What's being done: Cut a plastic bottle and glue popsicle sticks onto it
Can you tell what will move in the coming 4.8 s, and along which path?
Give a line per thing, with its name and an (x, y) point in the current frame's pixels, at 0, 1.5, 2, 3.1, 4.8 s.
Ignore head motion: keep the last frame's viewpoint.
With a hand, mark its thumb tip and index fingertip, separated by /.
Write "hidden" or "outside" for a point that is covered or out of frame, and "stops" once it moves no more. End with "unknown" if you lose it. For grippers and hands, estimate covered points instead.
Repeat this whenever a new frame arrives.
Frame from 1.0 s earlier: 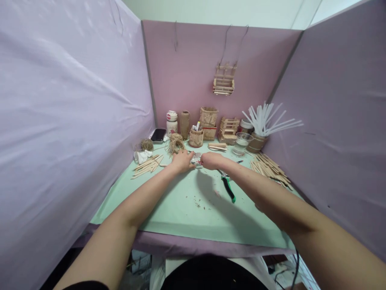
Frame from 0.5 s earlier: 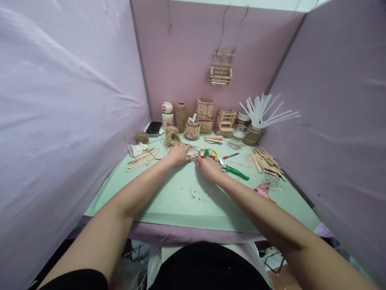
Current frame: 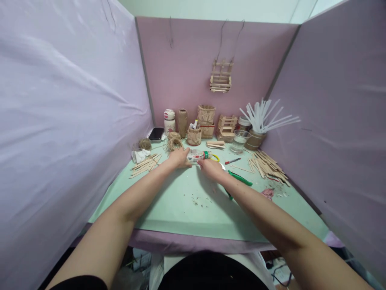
left hand: (193, 166)/(189, 150) (196, 159)/(189, 153) (195, 157)/(188, 151) (193, 157)/(185, 151) unknown
right hand: (202, 165)/(199, 166) (203, 158)/(202, 161) (201, 159)/(201, 161) (198, 159)/(196, 158) (201, 162)/(200, 158)

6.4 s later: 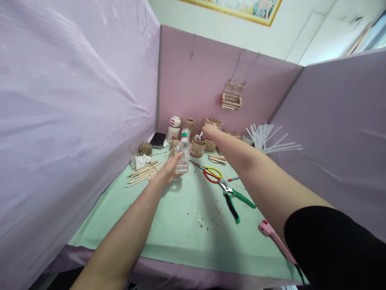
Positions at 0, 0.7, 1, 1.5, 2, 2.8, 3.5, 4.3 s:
clear plastic bottle: (183, 159) (183, 156) (181, 149) (184, 152) (189, 156) (191, 158) (190, 158) (193, 161)
red and yellow handled scissors: (208, 172) (205, 170) (205, 160) (209, 170) (208, 172) (207, 173) (208, 175) (208, 178)
left hand: (182, 153)/(185, 158) (185, 154)/(183, 153) (184, 153)/(177, 148) (185, 151)/(182, 148) (191, 155)/(188, 151) (195, 164)/(191, 153) (194, 166)/(188, 151) (197, 172)/(194, 158)

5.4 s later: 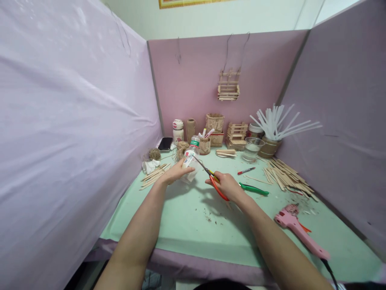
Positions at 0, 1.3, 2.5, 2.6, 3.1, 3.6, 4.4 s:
clear plastic bottle: (189, 164) (191, 165) (188, 169) (189, 168) (190, 170) (194, 179) (198, 185)
red and yellow handled scissors: (212, 176) hidden (209, 177) (209, 177) (218, 176) (226, 186) (231, 194)
plastic bottle top with green band: (195, 144) (211, 158) stops
left hand: (195, 168)/(193, 160) (194, 161)/(193, 155) (192, 165)/(192, 155) (192, 165)/(193, 156) (192, 163)/(193, 160) (199, 169)/(201, 171) (204, 173)/(206, 178)

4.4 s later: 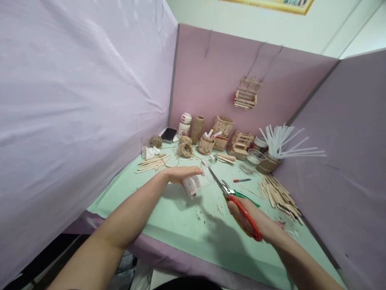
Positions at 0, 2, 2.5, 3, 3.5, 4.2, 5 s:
clear plastic bottle: (196, 181) (201, 183) (203, 185) (200, 190) (203, 191) (208, 191) (209, 189)
red and yellow handled scissors: (229, 197) (234, 205) (235, 205) (236, 208) (239, 214) (242, 217) (251, 223)
left hand: (206, 172)/(205, 177) (209, 178)/(204, 177) (213, 183)/(204, 181) (211, 186)/(202, 184) (214, 189)/(205, 184) (216, 195)/(209, 184) (215, 183)/(212, 177)
right hand: (224, 201)/(236, 212) (229, 211)/(242, 221) (228, 211)/(242, 221) (231, 212)/(242, 226) (232, 217)/(248, 231) (236, 223)/(251, 235) (241, 226)/(258, 237)

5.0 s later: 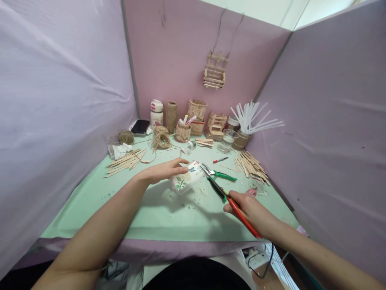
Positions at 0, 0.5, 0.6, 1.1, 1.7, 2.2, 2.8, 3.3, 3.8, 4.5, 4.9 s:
clear plastic bottle: (188, 177) (192, 186) (194, 187) (198, 189) (196, 190) (196, 193) (203, 200) (205, 204) (200, 197) (187, 174) (187, 178)
red and yellow handled scissors: (228, 199) (227, 202) (228, 203) (232, 204) (231, 201) (232, 200) (232, 201) (235, 205) (231, 194) (215, 176) (207, 180)
left hand: (191, 171)/(190, 165) (200, 188)/(198, 181) (202, 188)/(199, 180) (207, 190)/(204, 181) (205, 189)/(201, 175) (205, 190)/(202, 180) (211, 200)/(207, 186) (216, 202)/(214, 189) (207, 191)/(205, 179) (186, 175)/(192, 161) (191, 178)/(190, 162)
right hand: (220, 204)/(235, 210) (228, 212)/(236, 214) (230, 212)/(237, 214) (233, 212)/(241, 218) (231, 211)/(240, 213) (231, 217)/(243, 212) (228, 226)/(240, 208) (231, 222)/(246, 213) (227, 199)/(239, 202) (207, 178)/(208, 182) (189, 190)/(196, 179)

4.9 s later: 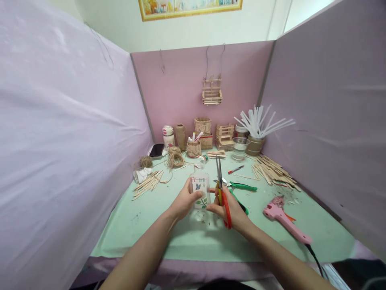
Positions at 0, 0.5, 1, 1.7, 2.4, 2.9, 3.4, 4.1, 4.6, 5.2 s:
clear plastic bottle: (201, 192) (200, 198) (202, 208) (204, 213) (205, 212) (207, 212) (206, 210) (207, 212) (208, 212) (205, 207)
red and yellow handled scissors: (221, 192) (223, 191) (234, 200) (241, 207) (244, 208) (245, 211) (245, 210) (243, 207) stops
left hand: (202, 191)/(202, 176) (203, 187)/(203, 184) (205, 198)/(209, 193) (209, 201)/(209, 195) (211, 203)/(209, 193) (214, 204)/(211, 196) (212, 202)/(209, 192) (214, 204)/(210, 195) (214, 205)/(210, 194) (212, 201)/(208, 190)
right hand: (204, 204)/(210, 192) (214, 199)/(220, 196) (231, 224)/(236, 201) (236, 230)/(247, 213) (241, 235)/(252, 213) (240, 229)/(255, 217) (242, 220)/(257, 220) (241, 240)/(254, 216) (242, 226)/(256, 220) (237, 228)/(251, 216)

